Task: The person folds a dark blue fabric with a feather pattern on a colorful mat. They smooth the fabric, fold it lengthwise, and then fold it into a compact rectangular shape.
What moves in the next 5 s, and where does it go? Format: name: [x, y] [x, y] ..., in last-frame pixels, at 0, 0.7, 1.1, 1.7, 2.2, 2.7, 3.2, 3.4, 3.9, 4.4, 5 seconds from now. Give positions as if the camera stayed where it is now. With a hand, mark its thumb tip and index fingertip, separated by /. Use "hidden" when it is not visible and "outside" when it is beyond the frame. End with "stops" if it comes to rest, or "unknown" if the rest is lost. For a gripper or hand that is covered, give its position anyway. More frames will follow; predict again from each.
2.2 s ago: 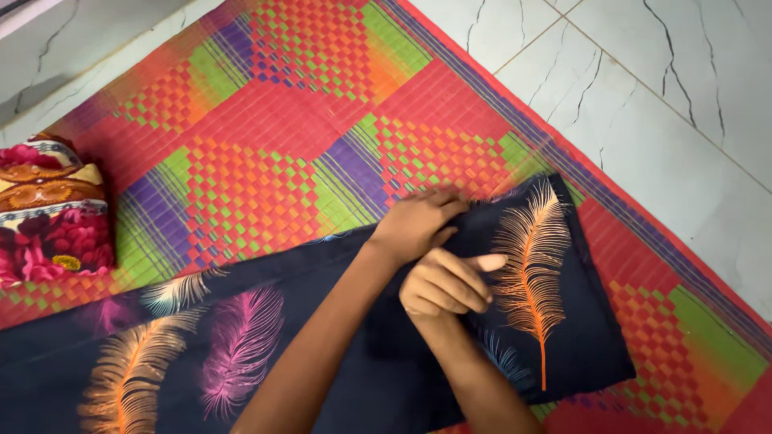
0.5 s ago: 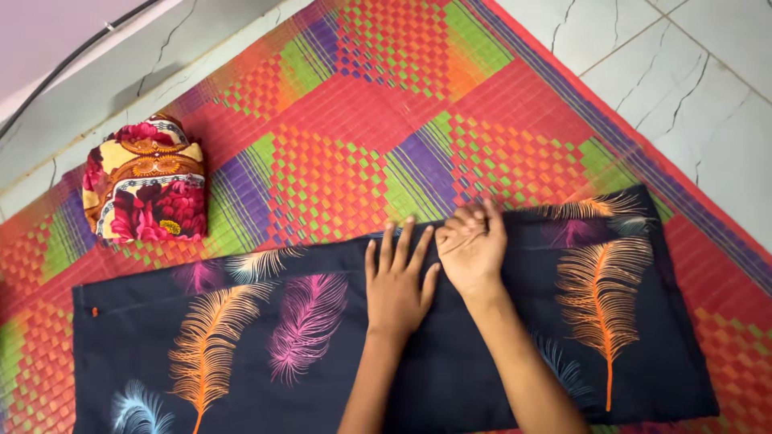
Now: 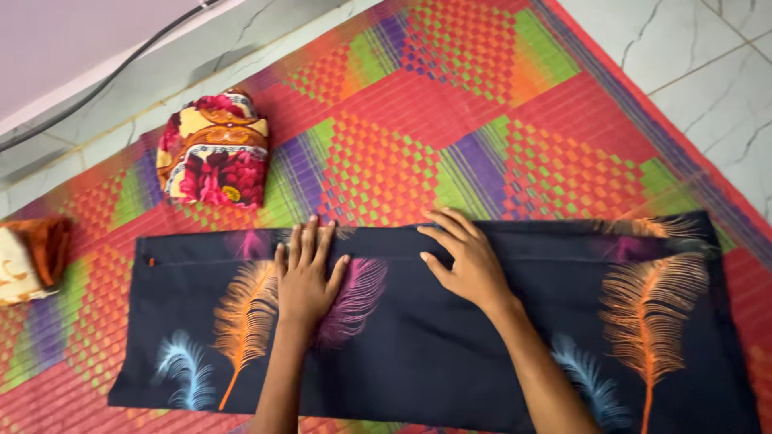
left hand: [352, 256]/[335, 216] [375, 271]/[367, 231] [371, 270]/[360, 233] [333, 256]/[323, 221] [192, 239]/[173, 206] [216, 254]/[204, 220] [276, 257]/[267, 220] [275, 255]/[271, 220] [274, 255]/[271, 221] [281, 255]/[276, 220] [284, 256]/[277, 222]
right hand: [425, 253]/[423, 228] [403, 255]/[401, 226] [384, 234]/[384, 224] [314, 213]/[308, 205] [305, 240]/[290, 219] [303, 243]/[288, 220] [302, 242]/[290, 220] [303, 240]/[298, 220] [296, 249]/[291, 230] [299, 252]/[290, 230] [452, 256]/[457, 217]

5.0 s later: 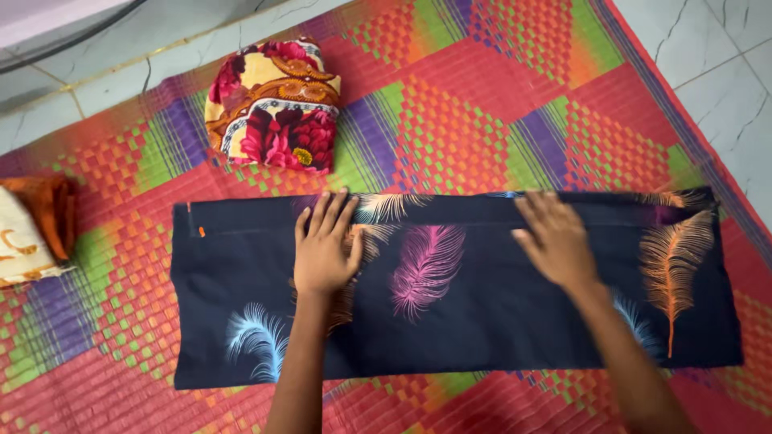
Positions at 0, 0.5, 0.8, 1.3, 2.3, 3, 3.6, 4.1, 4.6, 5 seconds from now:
dark blue feather-print fabric: [452, 289] [452, 289] [452, 289] [452, 289] [452, 289] [452, 289] [452, 289] [435, 268] [440, 270] [416, 272]
left hand: [358, 232]/[352, 198] [359, 231]/[355, 197] [472, 247]/[471, 212] [562, 267]/[561, 229] [562, 266]/[562, 229] [669, 262]/[665, 218] [677, 251]/[669, 205] [682, 231]/[670, 187] [686, 230]/[670, 188] [644, 203]/[646, 195]
right hand: [512, 233]/[517, 198] [566, 228]/[578, 194] [563, 228]/[576, 195] [568, 238]/[576, 204] [709, 224]/[719, 203] [704, 223]/[718, 202] [729, 253]/[729, 245] [732, 266]/[743, 252] [740, 276]/[746, 249] [694, 310]/[661, 285]

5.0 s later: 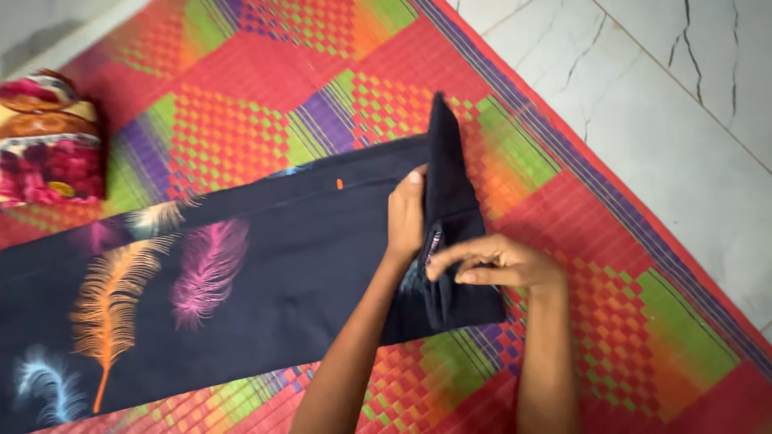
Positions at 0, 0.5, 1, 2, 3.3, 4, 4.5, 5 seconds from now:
dark blue feather-print fabric: [247, 283] [241, 283] [236, 286] [235, 279] [226, 290] [248, 276] [246, 273] [228, 283]
left hand: [414, 171]/[431, 160] [402, 183]/[378, 155] [434, 217]/[429, 183] [419, 201]/[422, 167] [422, 269]/[415, 227] [466, 280]/[443, 220] [451, 250]/[414, 207] [363, 269]/[335, 233]
right hand: [466, 279]/[438, 257] [453, 220]/[447, 213] [443, 226]/[442, 224] [439, 205]/[430, 184] [443, 196]/[446, 193] [467, 186]/[471, 187] [440, 181]/[438, 176] [398, 201]/[394, 181]

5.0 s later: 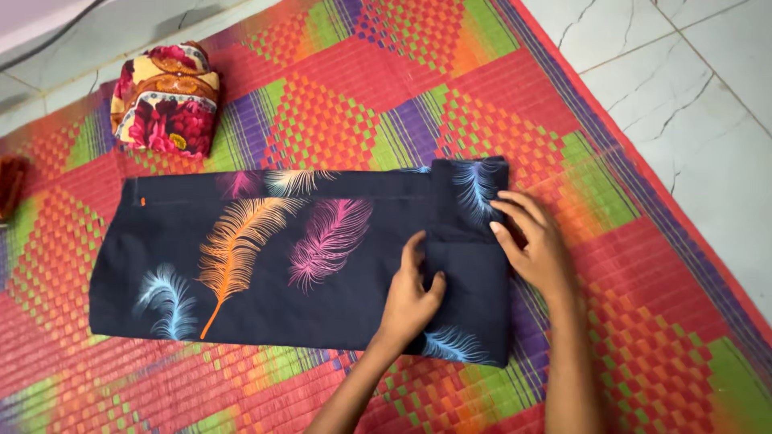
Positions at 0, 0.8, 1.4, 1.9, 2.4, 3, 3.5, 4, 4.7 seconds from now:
dark blue feather-print fabric: [308, 259] [305, 253] [307, 260] [303, 257] [296, 262] [296, 264] [300, 260] [344, 272] [338, 268]
left hand: [439, 282]/[419, 241] [497, 324]/[490, 267] [488, 348]/[464, 280] [497, 344]/[478, 280] [402, 327]/[404, 272] [461, 347]/[427, 278] [453, 345]/[425, 286] [423, 330]/[428, 286] [456, 352]/[434, 280]
right hand: [495, 227]/[496, 207] [481, 236]/[482, 205] [503, 214]/[505, 193] [500, 220]/[509, 216] [471, 241]/[471, 199] [452, 247]/[445, 215] [467, 233]/[463, 204] [471, 239]/[477, 191] [453, 232]/[447, 207]

